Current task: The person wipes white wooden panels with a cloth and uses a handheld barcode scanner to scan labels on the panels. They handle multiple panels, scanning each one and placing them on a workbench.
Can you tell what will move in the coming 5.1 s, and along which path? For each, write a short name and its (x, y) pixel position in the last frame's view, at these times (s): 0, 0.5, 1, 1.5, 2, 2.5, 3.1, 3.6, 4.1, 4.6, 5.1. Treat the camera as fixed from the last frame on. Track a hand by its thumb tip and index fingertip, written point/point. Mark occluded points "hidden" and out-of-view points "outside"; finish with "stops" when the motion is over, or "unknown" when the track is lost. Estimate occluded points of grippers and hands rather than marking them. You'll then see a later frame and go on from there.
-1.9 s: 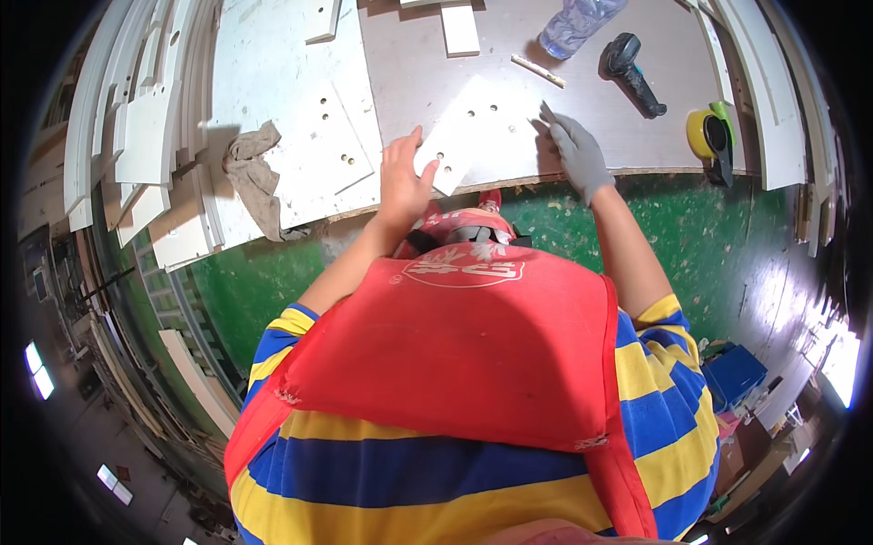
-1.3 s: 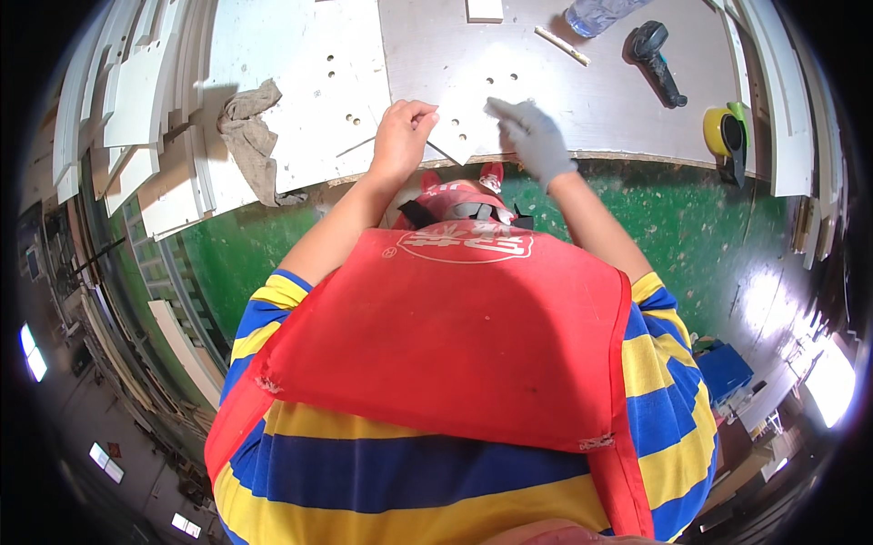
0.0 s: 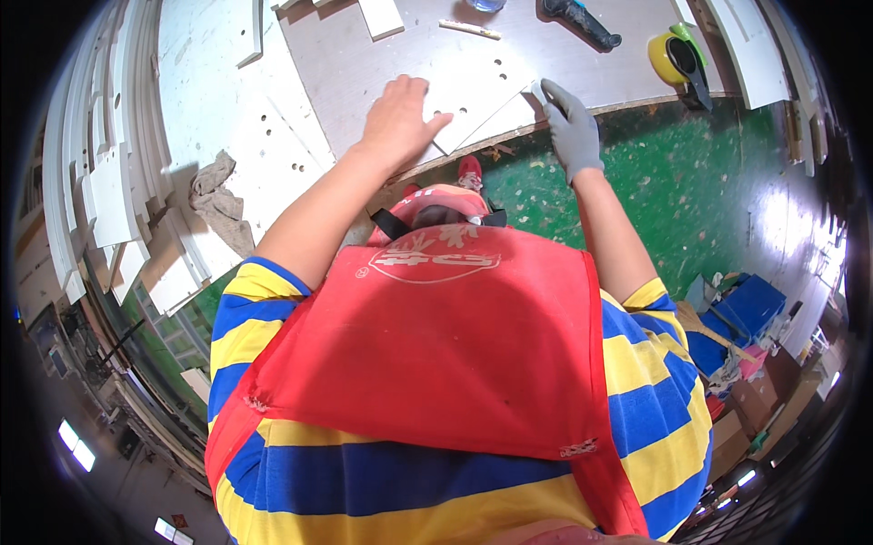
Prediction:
small white drilled panel: (471, 101) (475, 95) (477, 93) (448, 98) (481, 112) (488, 103) (458, 110) (470, 104) (487, 97) (498, 95) (454, 106)
small scraper knife: (540, 94) (436, 165) (550, 103) (486, 42) (538, 134) (484, 194) (491, 96) (511, 99) (520, 145) (525, 172) (531, 161)
left hand: (442, 115)/(425, 88) (431, 108)/(417, 113) (462, 145)/(449, 118) (413, 127)/(405, 126) (437, 124)/(464, 91) (432, 121)/(464, 77) (423, 118)/(403, 126) (435, 112)/(413, 121) (469, 84)/(428, 65) (508, 107)/(478, 51) (468, 124)/(489, 96)
right hand: (550, 106)/(548, 84) (457, 174)/(439, 162) (553, 112)/(552, 97) (496, 53)/(483, 37) (550, 144)/(543, 122) (501, 191)/(482, 184) (498, 112)/(486, 94) (515, 107)/(513, 94) (528, 157)/(527, 136) (532, 182)/(528, 166) (538, 173)/(531, 156)

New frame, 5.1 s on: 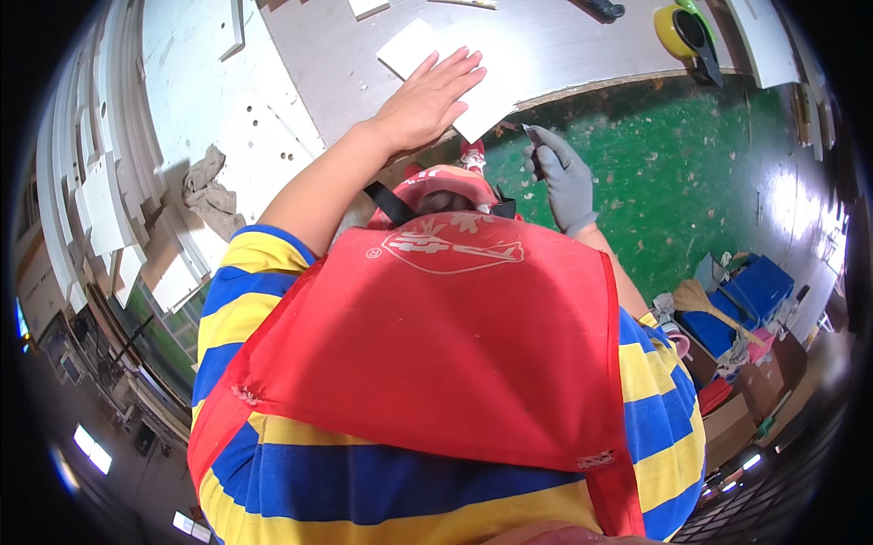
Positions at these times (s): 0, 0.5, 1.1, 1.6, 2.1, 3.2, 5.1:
small white drilled panel: (447, 82) (445, 81) (445, 81) (444, 82) (446, 79) (446, 79) (461, 16)
small white drilled panel: (269, 136) (269, 136) (269, 136) (269, 136) (269, 136) (269, 136) (386, 123)
small scraper knife: (532, 138) (489, 148) (485, 146) (490, 148) (490, 146) (495, 136) (417, 92)
right hand: (540, 150)/(532, 132) (498, 163)/(488, 143) (498, 163)/(487, 143) (500, 168)/(489, 146) (500, 165)/(488, 147) (507, 149)/(494, 130) (438, 98)/(415, 89)

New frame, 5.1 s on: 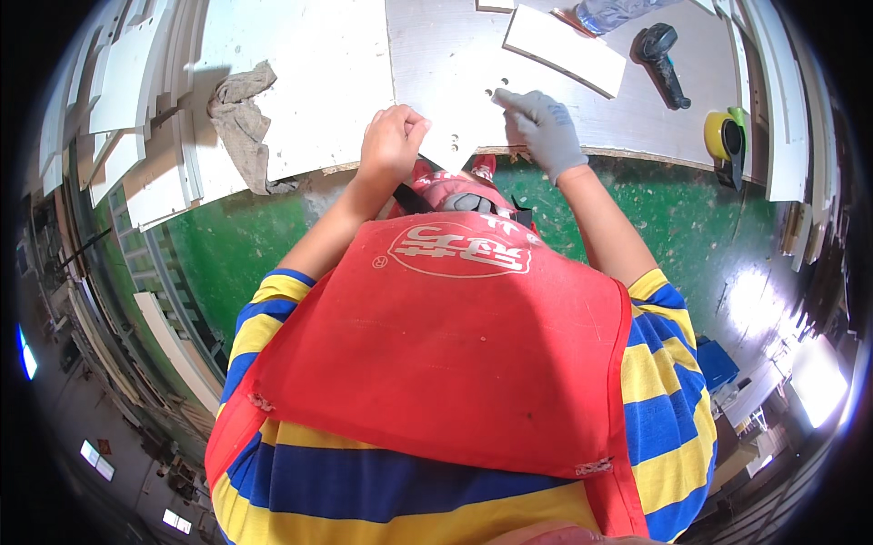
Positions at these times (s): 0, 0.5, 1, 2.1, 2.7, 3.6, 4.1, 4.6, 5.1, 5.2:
small white drilled panel: (468, 116) (471, 113) (532, 122) (512, 119) (506, 116) (521, 124) (518, 112) (506, 99) (507, 119) (503, 118)
small scraper knife: (498, 99) (444, 177) (598, 140) (574, 105) (490, 187) (549, 176) (591, 136) (546, 97) (554, 103) (539, 95)
left hand: (426, 124)/(417, 125) (430, 124)/(419, 127) (488, 136)/(525, 95) (482, 129)/(459, 112) (489, 138)/(461, 134) (477, 142)/(522, 97) (486, 105)/(500, 82) (466, 115)/(495, 78) (456, 119)/(440, 108) (454, 121)/(435, 122)
right hand: (515, 113)/(498, 96) (471, 186)/(453, 172) (604, 148)/(606, 129) (581, 114)/(582, 97) (506, 202)/(500, 182) (568, 185)/(561, 163) (594, 141)/(593, 128) (561, 110)/(544, 93) (561, 115)/(557, 93) (546, 110)/(539, 90)

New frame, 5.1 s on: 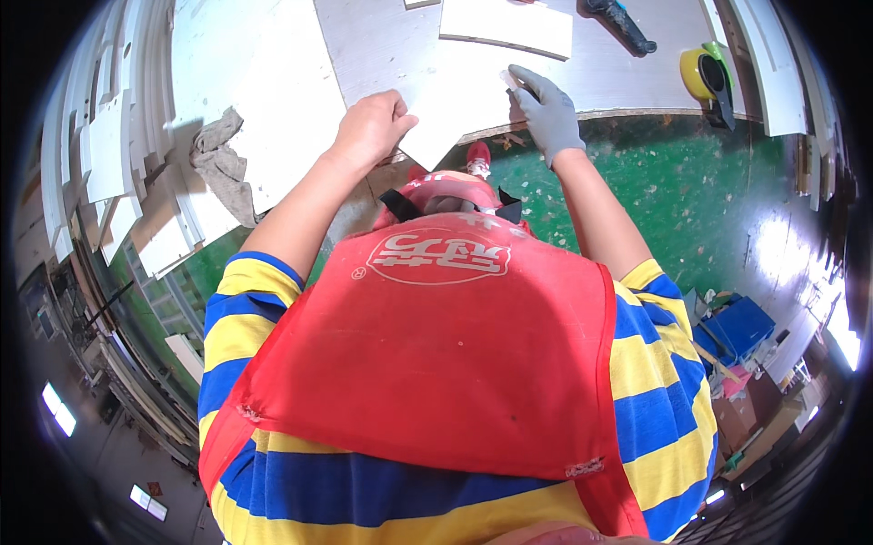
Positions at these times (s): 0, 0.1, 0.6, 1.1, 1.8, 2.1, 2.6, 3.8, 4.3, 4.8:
small white drilled panel: (454, 109) (451, 108) (457, 100) (458, 109) (452, 112) (451, 111) (434, 95) (431, 100) stops
small scraper knife: (510, 80) (492, 77) (552, 143) (499, 163) (455, 141) (527, 138) (523, 150) (499, 149) (499, 145) (496, 152)
left hand: (415, 120)/(398, 113) (413, 123)/(396, 128) (446, 135)/(443, 121) (424, 130)/(440, 80) (418, 118)/(404, 123) (469, 118)/(445, 70) (446, 118)/(468, 94) (445, 117)/(462, 104) stops
right hand: (520, 91)/(511, 70) (503, 90)/(491, 71) (558, 154)/(558, 133) (518, 170)/(496, 153) (467, 150)/(455, 137) (529, 148)/(526, 133) (532, 165)/(524, 147) (516, 171)/(499, 151) stops

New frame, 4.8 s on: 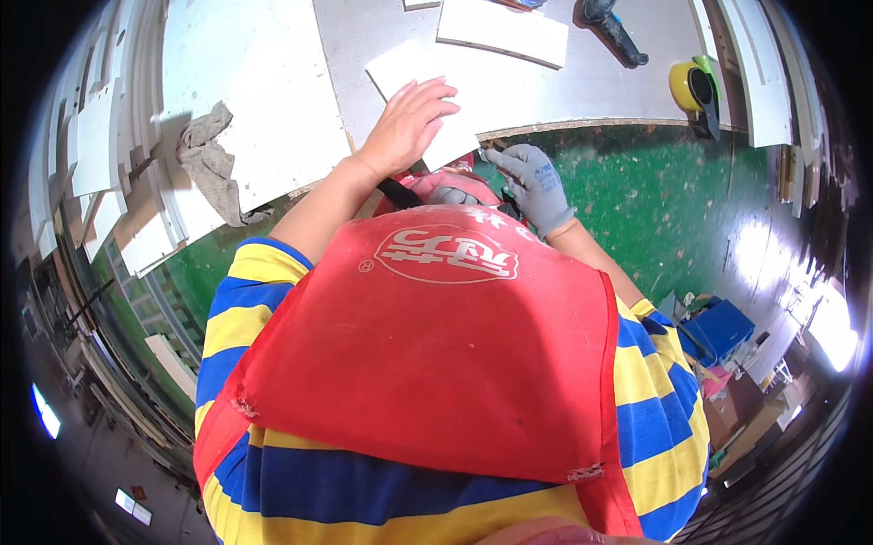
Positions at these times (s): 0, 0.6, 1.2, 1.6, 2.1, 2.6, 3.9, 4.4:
small scraper knife: (487, 155) (480, 133) (560, 92) (605, 72) stops
beige wiping cloth: (209, 161) (209, 161) (206, 139) (317, 148) (382, 121) (422, 121) (415, 151) (421, 103)
left hand: (438, 122)/(453, 109) (435, 120)/(454, 103) (222, 140)/(194, 131) (352, 129)/(353, 120) (402, 78)/(403, 76) (434, 100)/(437, 95) (421, 134)/(425, 129) (411, 91)/(416, 86)
right hand: (502, 172)/(489, 154) (495, 146)/(481, 131) (569, 79)/(583, 55) (429, 159)/(454, 90) (433, 163)/(470, 101) stops

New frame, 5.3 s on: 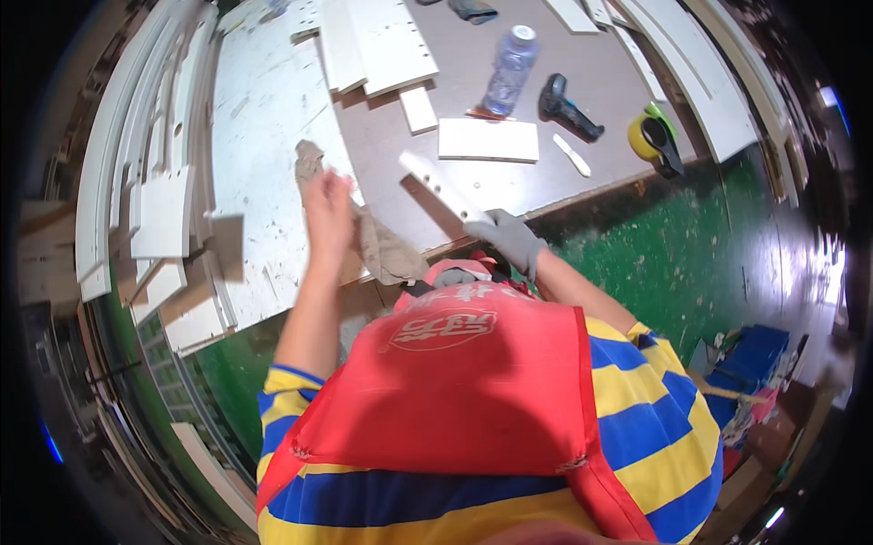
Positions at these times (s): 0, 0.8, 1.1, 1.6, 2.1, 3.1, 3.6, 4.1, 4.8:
small white drilled panel: (488, 140) (467, 167) (544, 211) (765, 282) (778, 268) (782, 134) (778, 119) (780, 119) (789, 121)
small white drilled panel: (446, 191) (421, 239) (476, 225) (706, 192) (754, 194) (762, 133) (762, 129) (772, 135) (771, 141)
beige wiping cloth: (362, 225) (345, 195) (345, 195) (345, 195) (345, 195) hidden hidden hidden hidden
left hand: (349, 182)/(335, 172) (408, 244)/(417, 244) (466, 233)/(469, 226) (702, 189)/(701, 188) (753, 184)/(750, 190) (763, 132)/(759, 132) (764, 128)/(760, 128) (776, 137)/(772, 137) (772, 146)/(769, 146)
right hand: (466, 231)/(477, 220) (472, 195)/(486, 155) (547, 217)/(526, 200) (773, 292)/(768, 269) (782, 275)/(777, 262) (785, 135)/(785, 134) (779, 124)/(780, 127) (783, 126)/(779, 123) (787, 126)/(783, 118)

